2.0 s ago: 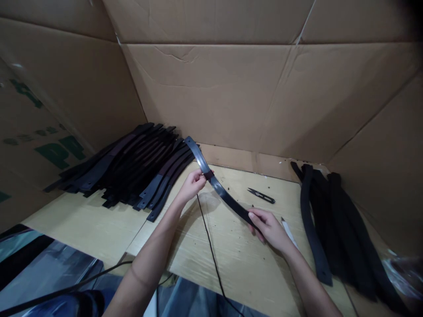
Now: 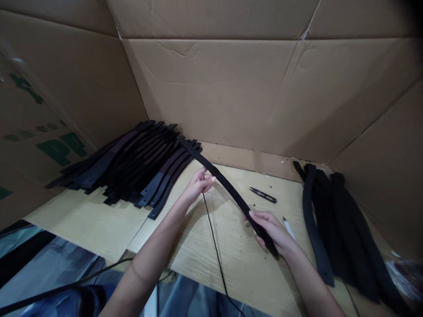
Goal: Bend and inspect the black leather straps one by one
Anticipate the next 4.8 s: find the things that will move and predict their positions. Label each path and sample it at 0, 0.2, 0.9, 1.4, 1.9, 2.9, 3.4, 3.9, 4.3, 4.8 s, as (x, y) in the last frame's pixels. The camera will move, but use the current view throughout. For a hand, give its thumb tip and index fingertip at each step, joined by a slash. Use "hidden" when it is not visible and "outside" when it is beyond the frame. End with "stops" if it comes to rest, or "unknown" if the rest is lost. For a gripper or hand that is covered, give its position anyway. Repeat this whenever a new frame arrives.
curved black strap: (231, 190) (228, 199) (222, 187) (230, 195) (223, 194) (225, 183) (231, 192) (223, 180) (223, 178) (224, 182)
thin black cord: (216, 248) (216, 248) (215, 248) (216, 248) (216, 248) (217, 249) (216, 234) (214, 236) (215, 238) (216, 240)
left hand: (217, 179)/(217, 171) (216, 177)/(215, 169) (209, 179)/(213, 174) (214, 178)/(217, 169) (211, 180)/(213, 167) (215, 177)/(208, 173) (217, 175)/(218, 167) (219, 175)/(217, 171) (217, 177)/(218, 170) (217, 175)/(215, 176)
right hand: (248, 211)/(244, 222) (248, 213)/(238, 226) (248, 211)/(254, 225) (248, 215)/(246, 231) (240, 230)/(242, 217) (244, 212)/(245, 224) (247, 210)/(244, 222) (249, 209)/(245, 204) (253, 207)/(251, 200) (253, 208)/(248, 210)

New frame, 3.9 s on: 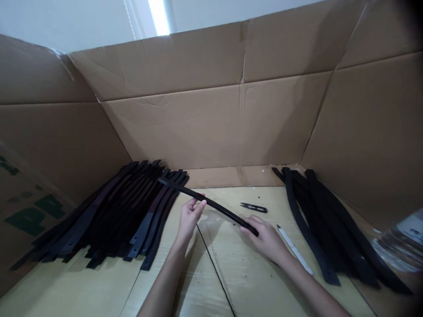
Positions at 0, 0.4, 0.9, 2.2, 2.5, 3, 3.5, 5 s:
curved black strap: (213, 204) (213, 202) (214, 206) (215, 204) (212, 205) (221, 212) (227, 218) (217, 212)
thin black cord: (215, 269) (217, 270) (218, 272) (220, 276) (221, 276) (220, 274) (220, 276) (217, 280)
left hand: (206, 200)/(206, 196) (205, 203)/(207, 195) (205, 201)/(204, 202) (206, 201)/(207, 200) (205, 203)/(207, 196) (205, 201)/(200, 204) (206, 202)/(208, 198) (203, 211)/(204, 206)
right hand: (243, 226)/(239, 222) (247, 223)/(244, 217) (246, 225)/(244, 228) (237, 230)/(237, 234) (236, 233)/(237, 234) (238, 228)/(234, 240) (242, 229)/(238, 246) (241, 230)/(253, 244)

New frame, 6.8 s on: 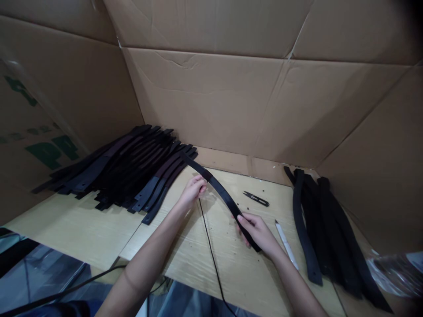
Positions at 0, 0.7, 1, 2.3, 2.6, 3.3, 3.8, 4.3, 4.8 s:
curved black strap: (224, 195) (223, 188) (215, 187) (214, 195) (206, 193) (206, 193) (209, 196) (212, 200) (210, 193)
thin black cord: (212, 252) (213, 246) (211, 243) (213, 249) stops
left hand: (207, 185)/(204, 185) (212, 181)/(215, 176) (211, 179)/(202, 184) (211, 180)/(209, 186) (208, 177)/(206, 184) (206, 178)/(204, 187) (212, 185)/(204, 192) (215, 190)/(208, 191) (215, 189)/(214, 187)
right hand: (238, 216)/(238, 229) (248, 216)/(237, 225) (241, 219)/(238, 219) (237, 216)/(229, 232) (234, 226)/(232, 225) (229, 226)/(232, 226) (234, 228)/(231, 221) (235, 221)/(233, 230) (233, 220)/(229, 233)

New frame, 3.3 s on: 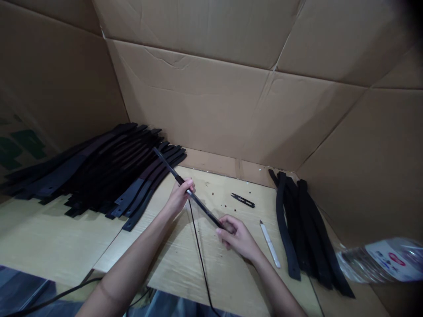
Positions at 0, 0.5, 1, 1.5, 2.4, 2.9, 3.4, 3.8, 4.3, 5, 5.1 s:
curved black strap: (194, 196) (196, 198) (200, 203) (198, 196) (197, 203) (195, 195) (192, 195) (199, 200) (192, 192) stops
left hand: (194, 180)/(192, 190) (200, 188)/(191, 195) (203, 193)/(196, 194) (204, 191)/(202, 189) (199, 193)/(191, 197) (202, 191)/(199, 193) (201, 188)/(194, 197) (203, 189)/(202, 193) (199, 188)/(193, 196) (204, 192)/(198, 196) (204, 193)/(203, 191)
right hand: (217, 228)/(219, 229) (221, 231)/(218, 223) (222, 224)/(220, 233) (221, 223)/(216, 236) (221, 223)/(222, 239) (223, 222)/(217, 236) (218, 233)/(219, 234) (225, 220)/(218, 239) (215, 228)/(213, 239) (218, 231)/(217, 232) (219, 227)/(217, 234)

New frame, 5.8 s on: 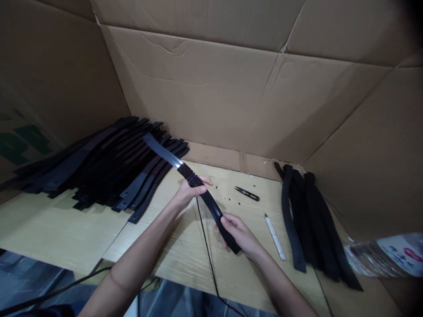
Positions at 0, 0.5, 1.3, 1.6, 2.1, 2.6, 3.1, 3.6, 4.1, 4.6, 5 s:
left hand: (208, 188)/(208, 187) (207, 189)/(200, 193) (205, 188)/(202, 192) (209, 192)/(209, 188) (204, 194)/(203, 196) (209, 195)/(207, 194) (210, 197)/(200, 196) (215, 199)/(212, 194) (216, 200)/(207, 197) (216, 208)/(208, 200) (213, 194)/(202, 193)
right hand: (221, 219)/(218, 228) (220, 225)/(219, 223) (218, 225)/(219, 224) (222, 215)/(215, 229) (217, 226)/(221, 227) (221, 215)/(209, 229) (220, 223)/(220, 221) (223, 214)/(221, 228) (218, 223)/(221, 222) (221, 216)/(219, 232) (218, 220)/(216, 228)

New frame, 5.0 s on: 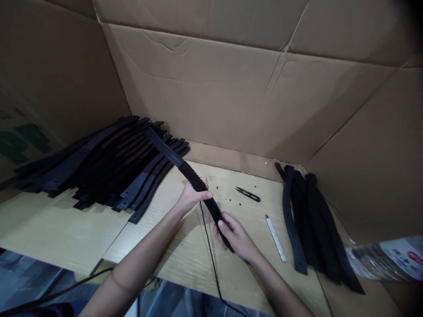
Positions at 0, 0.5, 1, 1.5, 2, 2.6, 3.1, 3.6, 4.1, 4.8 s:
left hand: (214, 195)/(203, 194) (210, 192)/(199, 196) (213, 192)/(208, 195) (215, 190)/(204, 192) (213, 197)/(203, 194) (208, 194)/(206, 196) (218, 191)/(214, 189) (215, 197)/(203, 197) stops
right hand: (219, 221)/(217, 229) (222, 222)/(213, 222) (224, 215)/(219, 232) (220, 221)/(214, 228) (218, 229)/(217, 223) (224, 214)/(218, 231) (224, 217)/(220, 229) (218, 226)/(219, 225) (218, 223)/(217, 222) (223, 217)/(216, 225)

